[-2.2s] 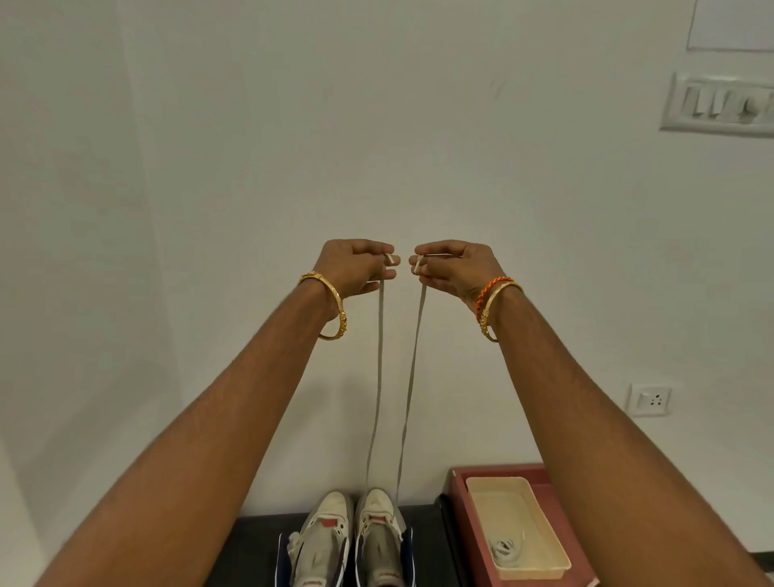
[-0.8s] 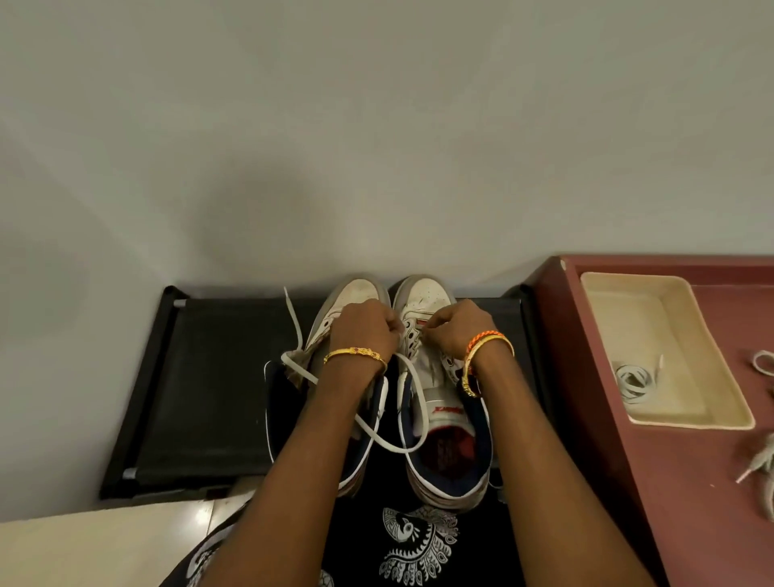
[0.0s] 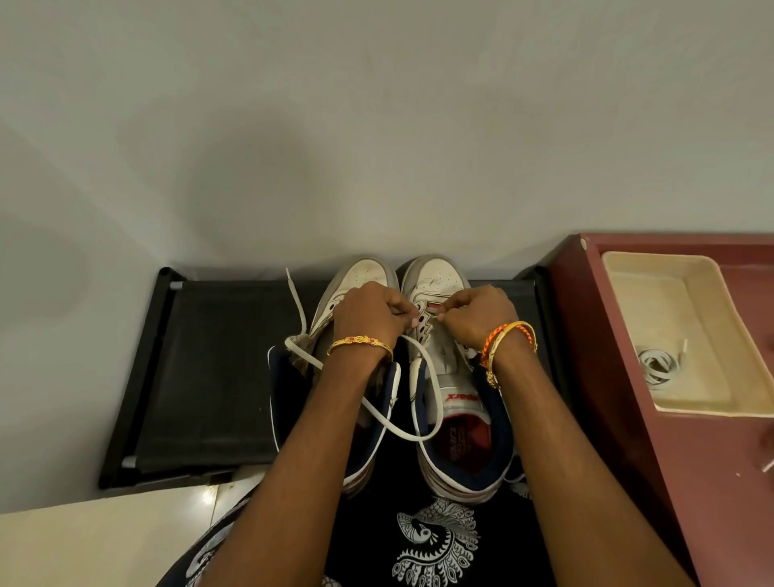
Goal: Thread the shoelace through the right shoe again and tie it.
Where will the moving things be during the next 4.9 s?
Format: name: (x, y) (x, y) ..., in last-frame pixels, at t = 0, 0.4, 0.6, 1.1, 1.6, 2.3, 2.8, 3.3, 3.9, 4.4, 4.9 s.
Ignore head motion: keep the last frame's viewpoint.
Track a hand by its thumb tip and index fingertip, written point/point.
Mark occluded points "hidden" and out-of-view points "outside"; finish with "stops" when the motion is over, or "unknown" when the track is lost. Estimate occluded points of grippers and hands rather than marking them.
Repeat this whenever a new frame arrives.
white shoelace: (426, 357) (424, 355) (425, 356) (423, 359) (418, 353) (419, 342) (410, 331) (425, 339) (413, 328) (420, 334) (409, 328)
left hand: (417, 316)/(416, 309) (418, 317)/(417, 309) (417, 316)/(417, 310) (434, 319)/(424, 313) (406, 314)/(415, 315) (396, 293)/(395, 299) (273, 252)/(254, 234) (408, 309)/(411, 305) (292, 248)/(299, 243) (422, 305)/(405, 311) (292, 252)/(297, 249)
right hand: (440, 310)/(434, 311) (439, 318)/(433, 314) (436, 321)/(434, 319) (432, 329)/(426, 321) (425, 328)/(424, 325) (445, 317)/(445, 309) (464, 342)/(462, 337) (466, 346)/(467, 339) stops

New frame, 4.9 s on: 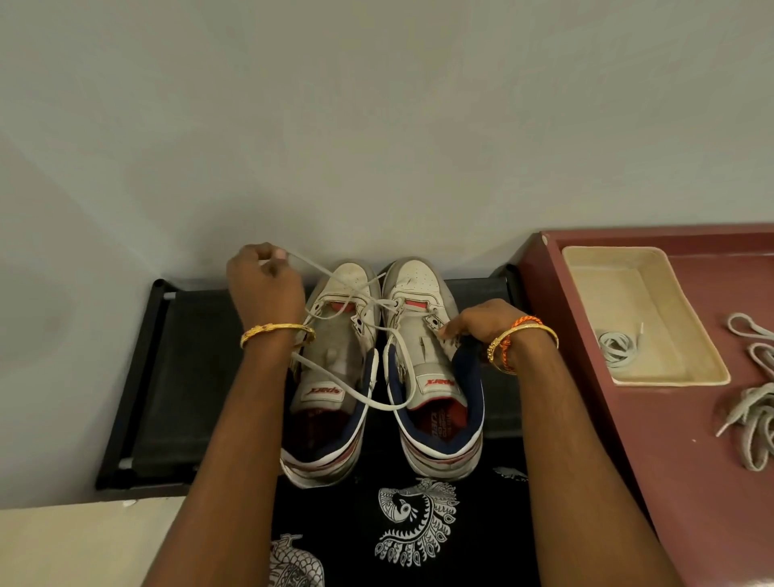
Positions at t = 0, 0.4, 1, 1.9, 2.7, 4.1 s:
white shoelace: (387, 321) (393, 321) (404, 307) (404, 293) (418, 292) (418, 305)
left hand: (277, 254)/(282, 252) (347, 279)/(347, 275) (416, 241)/(425, 253) (263, 257)/(251, 270) (384, 268)/(390, 269) (414, 310)/(412, 320)
right hand: (438, 332)/(446, 330) (438, 331)/(446, 329) (429, 277)/(417, 274) (499, 292)/(502, 296) (453, 288)/(456, 280) (441, 316)/(438, 322)

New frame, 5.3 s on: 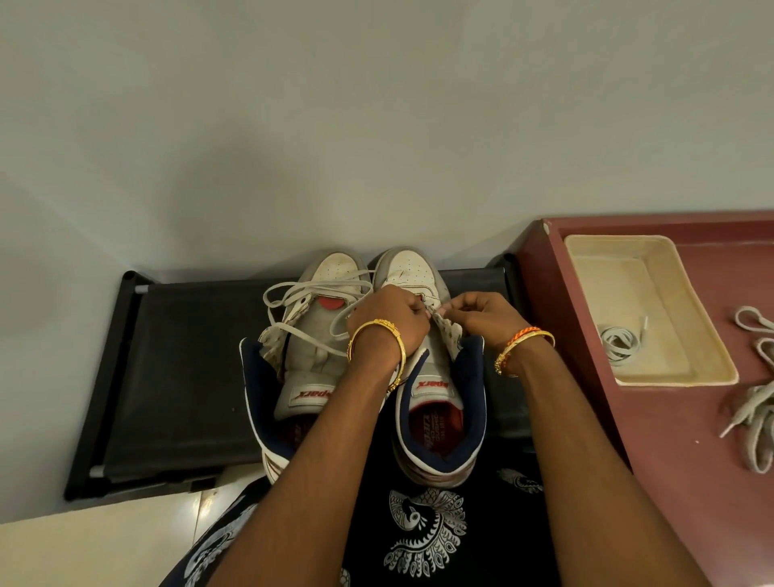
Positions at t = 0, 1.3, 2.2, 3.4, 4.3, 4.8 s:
white shoelace: (409, 290) (417, 315) (405, 302) (438, 316) (424, 306) (397, 300)
left hand: (424, 307)/(426, 305) (487, 413)/(464, 379) (485, 404)/(458, 366) (480, 394)/(457, 374) (426, 325)/(415, 331) (374, 321)/(383, 318)
right hand: (441, 315)/(436, 318) (490, 304)/(491, 322) (445, 317)/(467, 332) (554, 260)/(541, 277) (491, 264)/(491, 274) (423, 312)/(414, 294)

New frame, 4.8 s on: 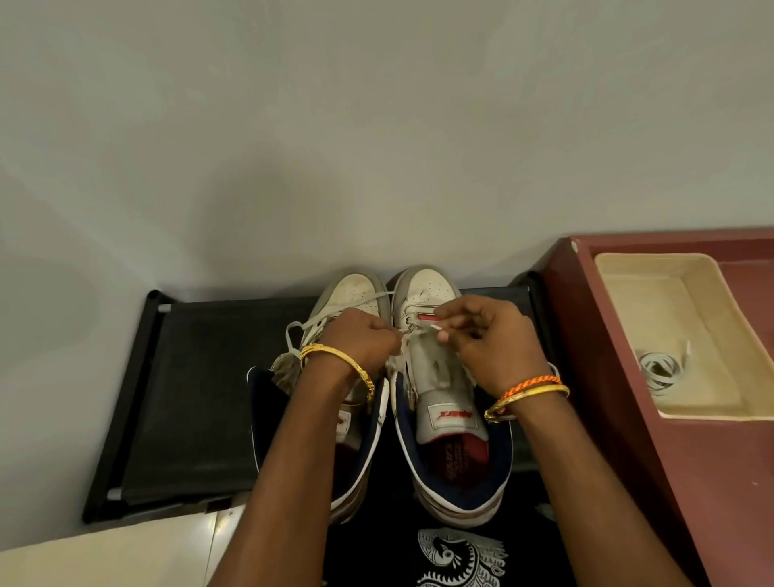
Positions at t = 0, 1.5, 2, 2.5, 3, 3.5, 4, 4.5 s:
white shoelace: (417, 322) (405, 331) (406, 336) (417, 334) (390, 336) (421, 331) stops
left hand: (394, 343)/(402, 340) (325, 281)/(328, 278) (306, 278)/(298, 253) (378, 318)/(384, 312) (211, 280)/(224, 273) (395, 327)/(393, 325) (401, 311)/(399, 344) (366, 229)/(422, 275)
right hand: (445, 334)/(435, 316) (440, 350)/(444, 335) (438, 354)/(453, 350) (435, 357)/(445, 347) (448, 357)/(455, 355) (443, 355)/(450, 349) (447, 349)/(453, 349) (437, 298)/(426, 299)

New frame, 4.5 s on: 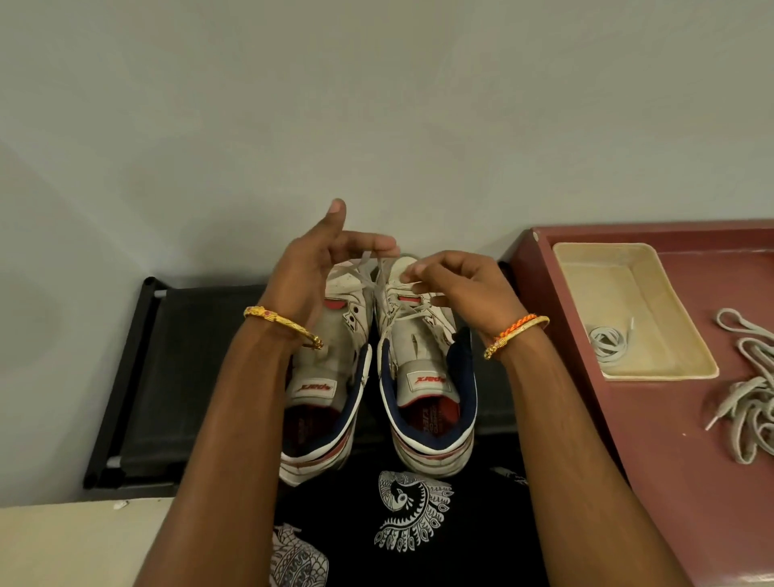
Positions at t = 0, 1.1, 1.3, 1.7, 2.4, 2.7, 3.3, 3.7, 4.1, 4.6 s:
white shoelace: (402, 303) (405, 299) (425, 296) (419, 305) (425, 307) (425, 307) (429, 309) (457, 305) (408, 304) (450, 320)
left hand: (350, 208)/(398, 249) (352, 253)/(348, 224) (432, 279)/(436, 279) (401, 305)/(395, 306) (413, 318)/(398, 309) (409, 316)/(395, 307) (423, 313)/(408, 310) (404, 322)/(407, 299) (460, 327)/(459, 325) (467, 339)/(446, 357)
right hand: (412, 274)/(402, 275) (465, 282)/(458, 270) (431, 282)/(437, 282) (425, 331)/(424, 327) (463, 328)/(438, 319) (451, 328)/(436, 322) (443, 321)/(435, 323) (582, 236)/(589, 233) (451, 329)/(441, 327) (570, 217)/(575, 214)

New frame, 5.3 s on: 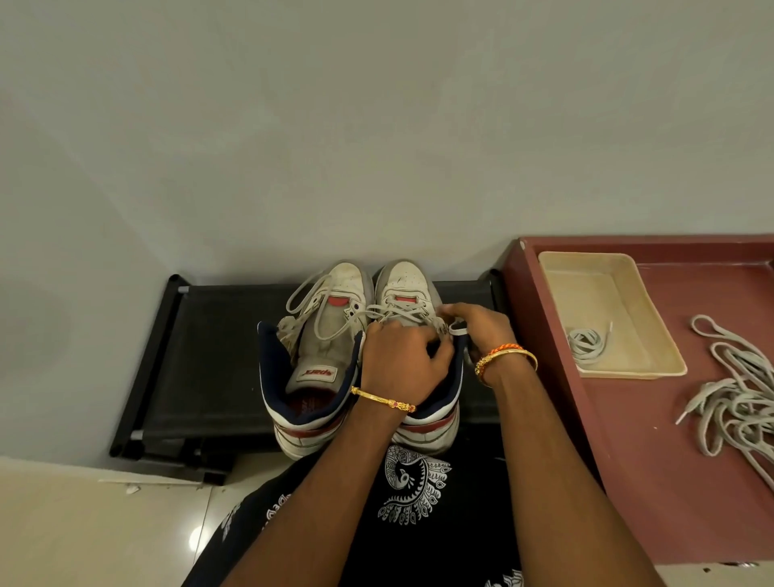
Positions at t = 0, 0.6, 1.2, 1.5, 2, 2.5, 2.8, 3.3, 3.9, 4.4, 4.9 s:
white shoelace: (405, 312) (426, 307) (410, 309) (398, 308) (388, 315) (386, 315) (385, 314) (383, 314) (377, 313) (397, 312) (400, 311)
left hand: (450, 331)/(435, 349) (448, 328)/(434, 342) (385, 324)/(381, 324) (379, 319)/(382, 323) (371, 317)/(371, 319) (371, 318)/(373, 315) (371, 317)/(375, 314) (368, 313)/(363, 316) (218, 234)/(227, 240) (373, 305)/(372, 309) (366, 311)/(369, 311)
right hand: (442, 314)/(438, 315) (489, 265)/(483, 260) (470, 272)/(443, 286) (414, 308)/(409, 305) (394, 315)/(390, 314) (394, 318)/(390, 317) (390, 322)/(388, 319) (395, 327)/(391, 310) (431, 330)/(442, 317) (433, 335)/(438, 325) (437, 332)/(442, 324)

